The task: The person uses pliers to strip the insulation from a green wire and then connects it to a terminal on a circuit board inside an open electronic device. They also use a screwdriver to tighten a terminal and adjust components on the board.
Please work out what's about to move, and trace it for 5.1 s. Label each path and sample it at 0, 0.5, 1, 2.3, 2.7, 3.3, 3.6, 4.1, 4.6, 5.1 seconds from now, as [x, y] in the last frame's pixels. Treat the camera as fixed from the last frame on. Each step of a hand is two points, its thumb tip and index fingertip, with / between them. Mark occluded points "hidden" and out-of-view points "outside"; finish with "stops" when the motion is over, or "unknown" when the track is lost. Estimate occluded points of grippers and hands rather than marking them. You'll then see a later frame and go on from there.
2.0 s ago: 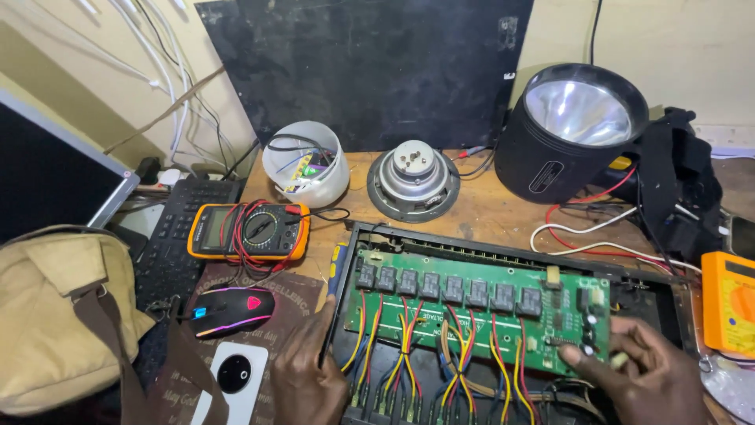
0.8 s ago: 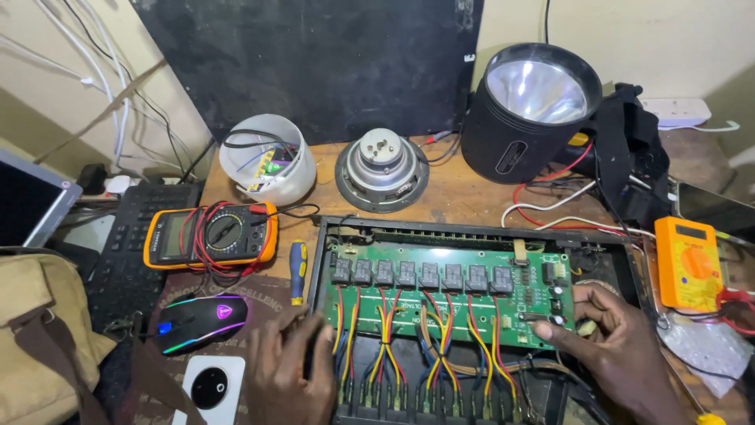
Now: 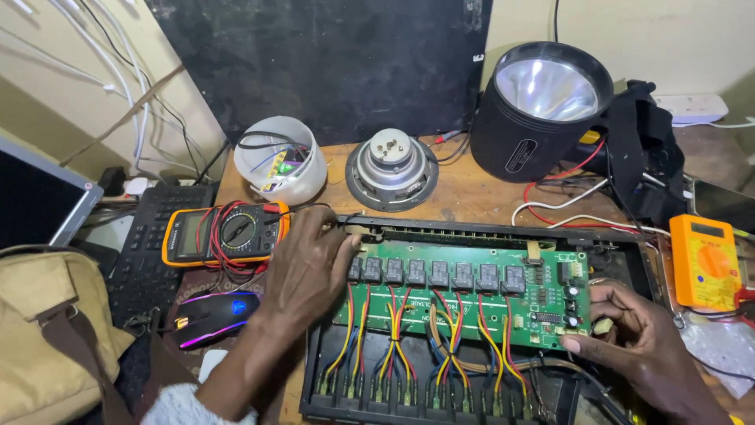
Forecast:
green relay circuit board: [464, 292] [465, 292] [470, 292] [439, 285] [424, 288] [421, 288] [420, 287] [431, 288] [424, 293] [443, 282]
left hand: [356, 236]/[345, 239] [341, 290]/[332, 264] [365, 347]/[336, 320] [352, 330]/[351, 316] [352, 328]/[347, 318] [394, 336]/[351, 322] [411, 348]/[363, 330] [404, 349]/[356, 341] [405, 343]/[358, 331] [359, 331]/[336, 314]
right hand: [567, 339]/[584, 305] [573, 341]/[588, 297] [569, 334]/[584, 290] [364, 293]/[357, 276] [318, 300]/[319, 289] [336, 304]/[331, 302] [329, 303]/[324, 303] [354, 316]/[339, 301] [336, 298]/[318, 288] [356, 281]/[396, 256]

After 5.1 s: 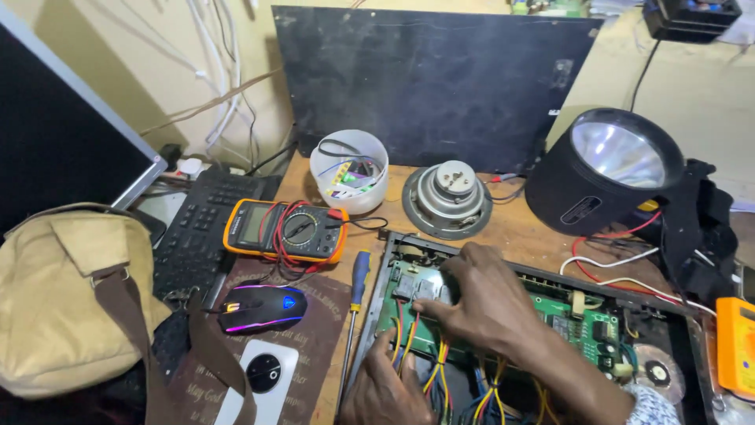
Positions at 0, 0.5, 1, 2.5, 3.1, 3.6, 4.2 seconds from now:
left hand: [409, 353]/[389, 331] [414, 355]/[395, 338] [412, 343]/[400, 343] [400, 335]/[402, 341] [399, 334]/[403, 346] [402, 339]/[402, 343] [411, 350]/[399, 334]
right hand: [415, 303]/[454, 286] [401, 301]/[451, 286] [399, 310]/[420, 261] [404, 315]/[435, 277] stops

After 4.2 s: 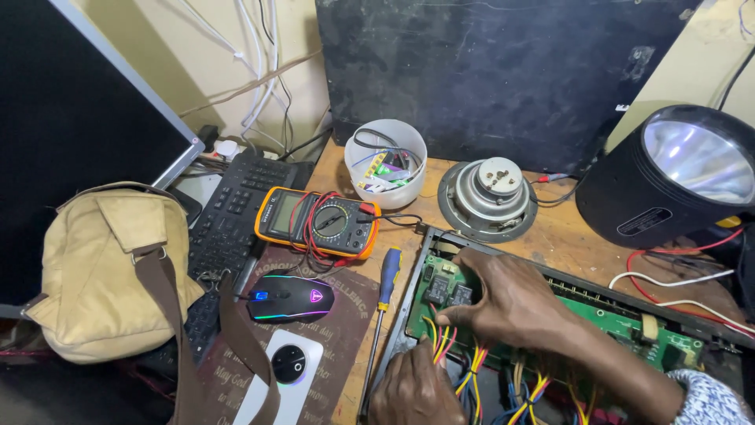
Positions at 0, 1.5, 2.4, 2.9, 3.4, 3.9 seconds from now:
green relay circuit board: [549, 333] [559, 343] stops
left hand: [438, 355]/[426, 337] [395, 363]/[405, 302] [388, 365]/[400, 301] [389, 359]/[400, 301] [389, 367]/[398, 301] [392, 365]/[405, 304]
right hand: [432, 319]/[468, 286] [443, 312]/[491, 294] [437, 316]/[487, 298] stops

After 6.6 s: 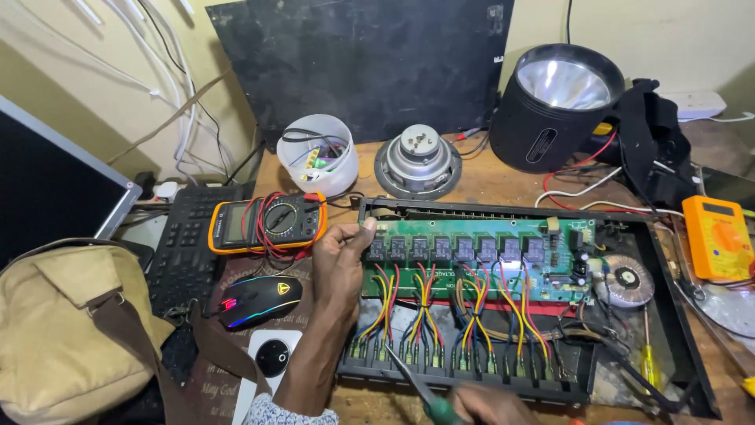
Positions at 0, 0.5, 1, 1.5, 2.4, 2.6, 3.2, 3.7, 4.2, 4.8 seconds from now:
green relay circuit board: [475, 260] [473, 259] [471, 260] [470, 261] [461, 262] [462, 261] [458, 261] stops
green-handled pliers: hidden [440, 332] [410, 320] [389, 317] [381, 343] [381, 334] [363, 327] [362, 321] [361, 322] [377, 313]
left hand: [372, 221]/[367, 230] [365, 222]/[370, 234] [363, 221]/[368, 235] [362, 223]/[368, 235] [373, 253]/[358, 222] [369, 279]/[360, 221] [368, 290]/[356, 220] [364, 289]/[360, 222] [358, 277]/[363, 226] [360, 249]/[359, 222]

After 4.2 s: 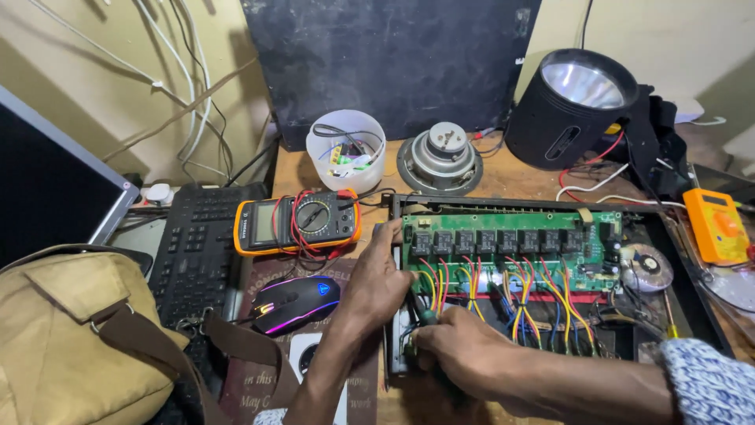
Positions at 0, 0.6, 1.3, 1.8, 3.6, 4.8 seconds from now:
green-handled pliers: [426, 316] [439, 306] [431, 313] [433, 316] hidden hidden
left hand: [407, 272]/[403, 221] [417, 242]/[400, 217] [396, 274]/[401, 217] [394, 277]/[404, 219] [407, 217]/[403, 240] [411, 220]/[406, 239]
right hand: [415, 333]/[426, 363] [439, 320]/[452, 335] [418, 313]/[423, 360] [415, 322]/[442, 357] [624, 332]/[605, 338] [609, 278]/[616, 260]

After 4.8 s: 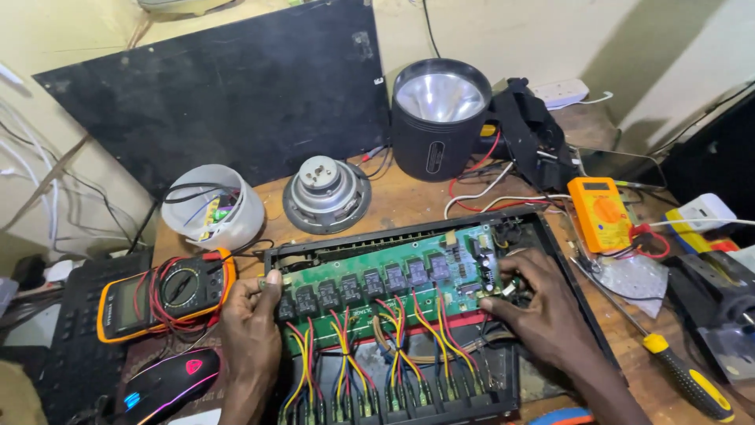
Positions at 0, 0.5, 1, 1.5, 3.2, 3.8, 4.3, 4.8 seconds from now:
green-handled pliers: hidden hidden hidden hidden [464, 384] [461, 303] [463, 296] [462, 291]
left hand: [272, 275]/[274, 294] [273, 276]/[274, 296] [279, 276]/[282, 288] [311, 280]/[280, 291] [312, 281]/[294, 260] [311, 277]/[298, 261] [313, 275]/[295, 260] [322, 274]/[300, 261]
right hand: [482, 298]/[493, 274] [485, 310]/[502, 284] [476, 313]/[508, 287] [495, 253]/[496, 230] [478, 377]/[450, 394] [467, 305]/[442, 335] [476, 302]/[455, 323] [473, 290]/[471, 333]

